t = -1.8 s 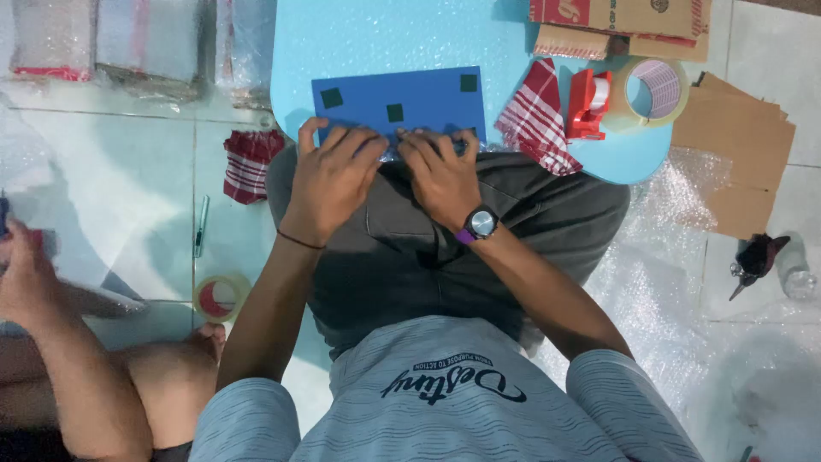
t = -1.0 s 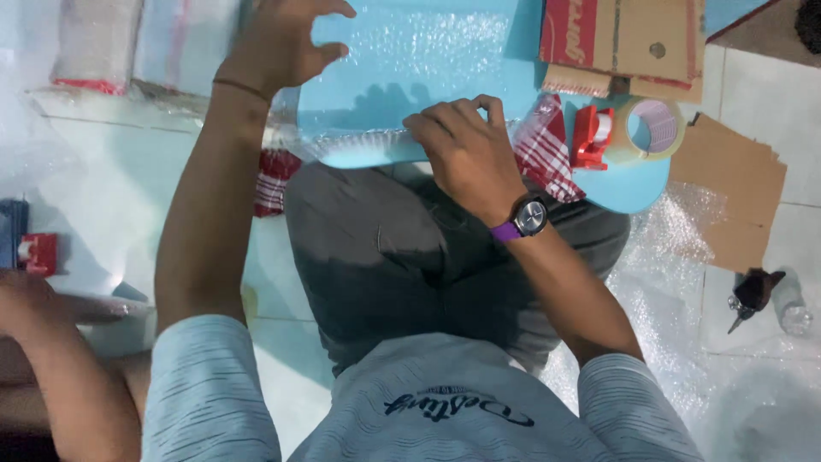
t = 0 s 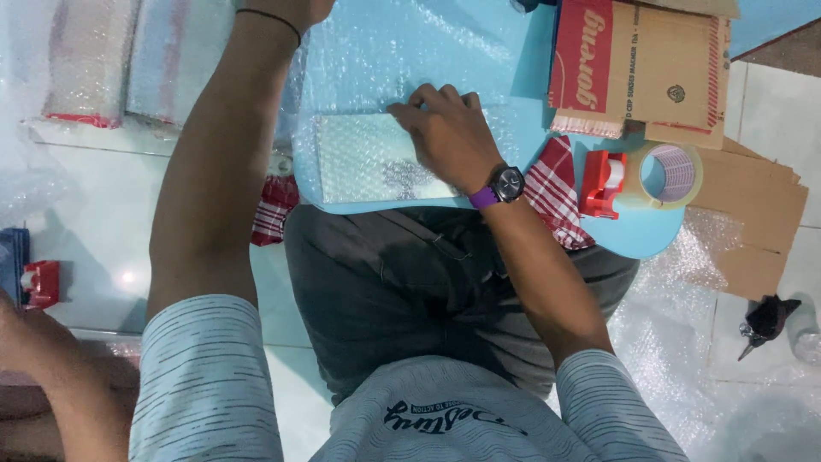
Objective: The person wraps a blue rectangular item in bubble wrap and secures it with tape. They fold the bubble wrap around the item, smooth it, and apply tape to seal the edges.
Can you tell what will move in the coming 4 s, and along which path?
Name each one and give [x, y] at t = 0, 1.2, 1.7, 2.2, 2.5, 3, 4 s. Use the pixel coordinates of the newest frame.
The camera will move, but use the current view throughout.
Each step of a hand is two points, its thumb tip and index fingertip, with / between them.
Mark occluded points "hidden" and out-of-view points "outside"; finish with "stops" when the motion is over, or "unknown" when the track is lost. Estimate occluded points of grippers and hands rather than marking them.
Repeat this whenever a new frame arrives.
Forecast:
blue rectangular item: [400, 157] [405, 164] [401, 171] [417, 191] [417, 200] [410, 141] [399, 138]
bubble wrap sheet: [400, 103] [419, 132] [422, 139] [419, 166] [418, 179] [410, 138] [401, 133]
left hand: [379, 46]/[383, 19] [396, 134]/[385, 119] [383, 159]/[379, 121] [382, 235]/[395, 199] [351, 234]/[366, 220] [313, 137]/[307, 159] [370, 169]/[349, 123]
right hand: [417, 122]/[391, 110] [463, 126]/[486, 125] [498, 136]/[510, 129] [451, 218]/[438, 196] [474, 220]/[472, 201] [475, 107]/[468, 87] [416, 146]/[422, 98]

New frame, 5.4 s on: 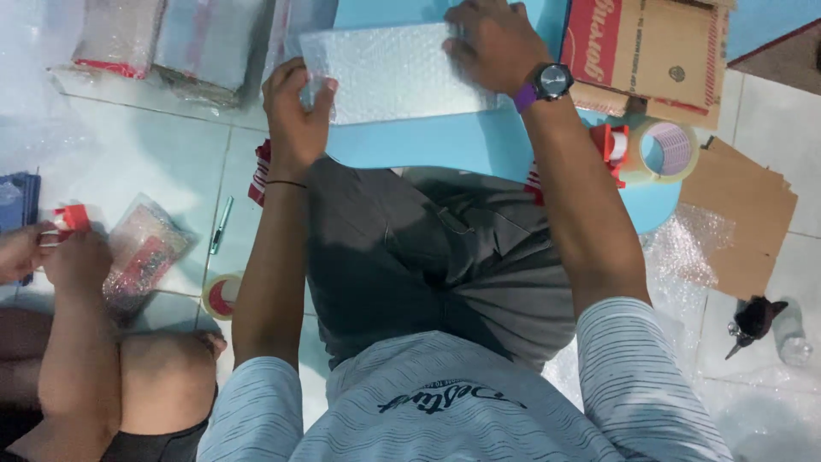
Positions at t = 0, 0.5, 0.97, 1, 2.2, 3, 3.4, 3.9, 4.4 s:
blue rectangular item: [404, 73] [410, 88] [422, 147] [423, 136] [438, 124] [451, 123] stops
bubble wrap sheet: [404, 73] [414, 88] [422, 147] [423, 136] [438, 124] [452, 123] stops
left hand: [332, 82]/[319, 76] [425, 152]/[413, 91] [396, 160]/[401, 139] [397, 147]/[400, 125] [411, 143]/[398, 103] [441, 158]/[449, 85] [441, 158]/[447, 82] [473, 135]/[478, 75] [590, 187]/[630, 126]
right hand: [451, 40]/[451, 19] [407, 135]/[413, 83] [461, 157]/[456, 142] [466, 144]/[455, 126] [455, 121]/[464, 93] [444, 156]/[481, 83] [428, 175]/[446, 123] [650, 190]/[641, 181] [631, 174]/[615, 179]

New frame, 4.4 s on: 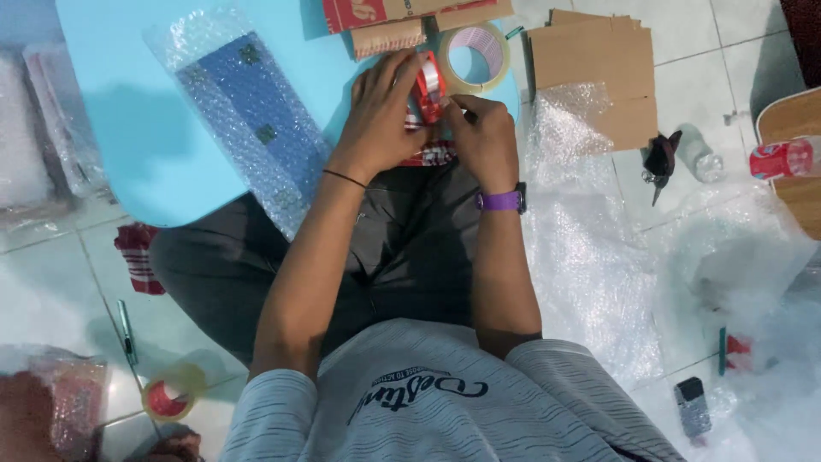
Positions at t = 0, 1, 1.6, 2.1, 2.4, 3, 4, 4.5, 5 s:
small piece of clear tape: hidden [451, 128] [451, 146] [390, 174] [367, 179] [295, 198] [254, 129] [253, 133] [259, 134]
left hand: [428, 130]/[424, 57] [440, 129]/[443, 61] [435, 133]/[440, 58] [385, 183]/[387, 161] [362, 191]/[346, 165] [283, 205]/[248, 186] [263, 153]/[228, 107] [263, 153]/[229, 109] [249, 161]/[254, 139]
right hand: [447, 103]/[441, 113] [453, 125]/[454, 143] [459, 139]/[458, 155] [412, 165]/[394, 196] [385, 156]/[383, 196] [309, 193]/[315, 195] [250, 122]/[269, 134] [253, 126]/[274, 132] [266, 112]/[276, 109]

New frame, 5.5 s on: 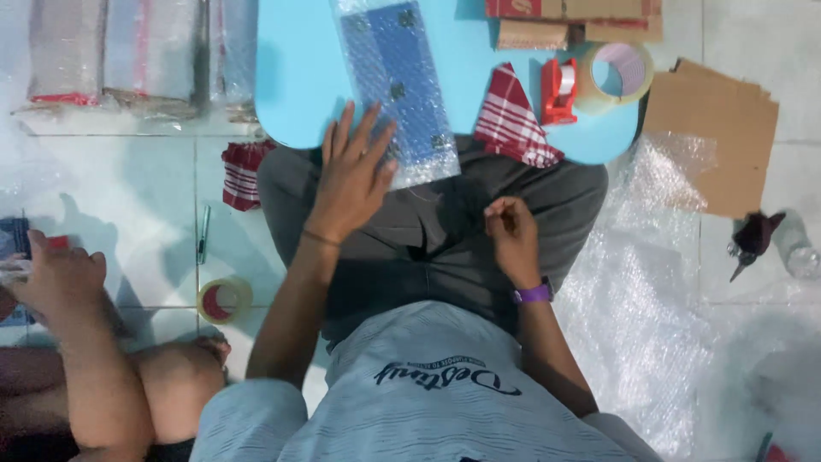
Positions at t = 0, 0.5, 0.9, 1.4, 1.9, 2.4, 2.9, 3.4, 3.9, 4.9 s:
blue rectangular item: [396, 89] [400, 91] [399, 92] [394, 96] [390, 109] [390, 108] [388, 99] [394, 86] [402, 140] [409, 143]
bubble wrap sheet: [396, 89] [400, 91] [399, 92] [394, 95] [390, 109] [390, 108] [388, 98] [394, 80] [401, 133] [408, 139]
left hand: [396, 163]/[399, 127] [381, 184]/[410, 135] [392, 170]/[412, 161] [383, 169]/[394, 159] [394, 195]/[402, 188] [388, 184]/[387, 167] [379, 168]/[377, 154] [366, 84]/[333, 26] [349, 28]/outside [360, 106]/[365, 82]
right hand: [489, 211]/[491, 211] [497, 223]/[494, 218] [473, 202]/[481, 173] [433, 170]/[428, 160] [429, 187]/[425, 177] [422, 178]/[423, 172] [413, 177]/[427, 149] [437, 53]/[441, 30] [420, 16]/[415, 8] [427, 80]/[419, 65]

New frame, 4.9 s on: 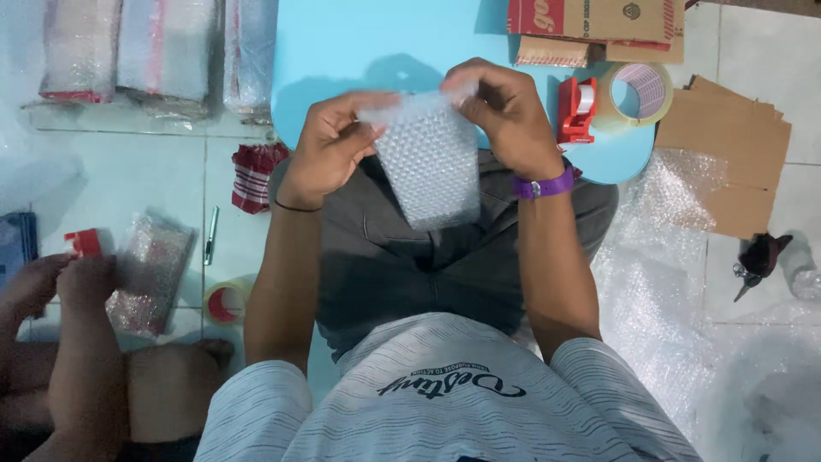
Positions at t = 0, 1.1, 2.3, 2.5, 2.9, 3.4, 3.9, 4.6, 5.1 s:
blue rectangular item: [430, 160] [429, 22] [397, 90] [404, 71] [376, 81] [375, 78] [404, 118] [410, 123] [412, 121]
bubble wrap sheet: [430, 157] [429, 22] [397, 90] [404, 71] [376, 81] [375, 78] [404, 120] [410, 127] [411, 129]
left hand: [383, 122]/[389, 99] [343, 38]/[364, 10] unknown
right hand: [452, 100]/[445, 85] [497, 13]/outside [431, 157]/[424, 156] [445, 129]/[448, 142] [489, 55]/[500, 38] [395, 99]/[402, 59] [434, 79]/[443, 57] [428, 37]/[446, 21] [429, 38]/[430, 19]

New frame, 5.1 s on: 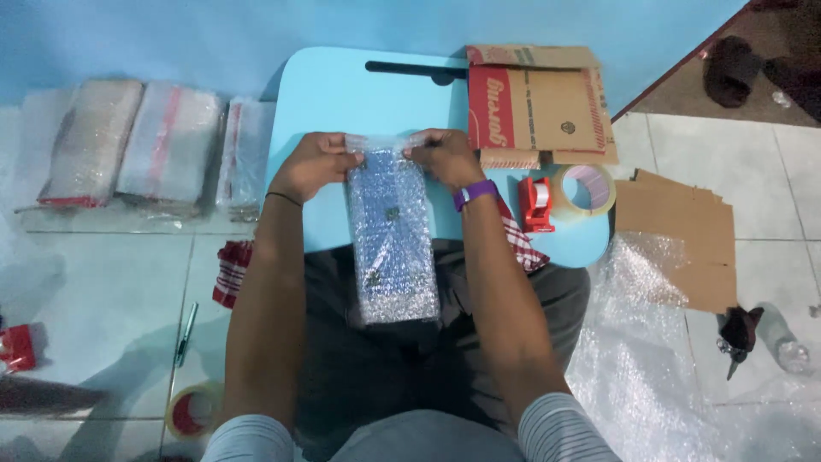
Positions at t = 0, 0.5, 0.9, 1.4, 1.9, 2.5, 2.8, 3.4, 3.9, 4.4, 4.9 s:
blue rectangular item: [391, 221] [393, 225] [398, 226] [393, 225] [396, 229] [398, 227] [397, 228] [398, 226] [400, 238] [423, 240] [379, 171]
bubble wrap sheet: [391, 227] [393, 233] [398, 232] [393, 232] [396, 236] [398, 234] [397, 235] [398, 234] [402, 246] [429, 242] [379, 171]
left hand: [368, 157]/[369, 145] [371, 160]/[374, 148] [383, 159]/[376, 139] [385, 150]/[382, 143] [381, 143]/[384, 144] [378, 157]/[388, 145] [391, 151]/[383, 138] [377, 152]/[386, 146] [368, 181]/[377, 170] [351, 217]/[356, 199] [341, 270]/[342, 251]
right hand: [404, 153]/[404, 139] [411, 152]/[412, 147] [393, 154]/[408, 148] [393, 150]/[407, 145] [400, 150]/[412, 144] [402, 152]/[401, 145] [402, 148]/[402, 142] [408, 153]/[404, 148] [405, 174]/[398, 158] [371, 194]/[371, 180] [313, 226]/[304, 205]

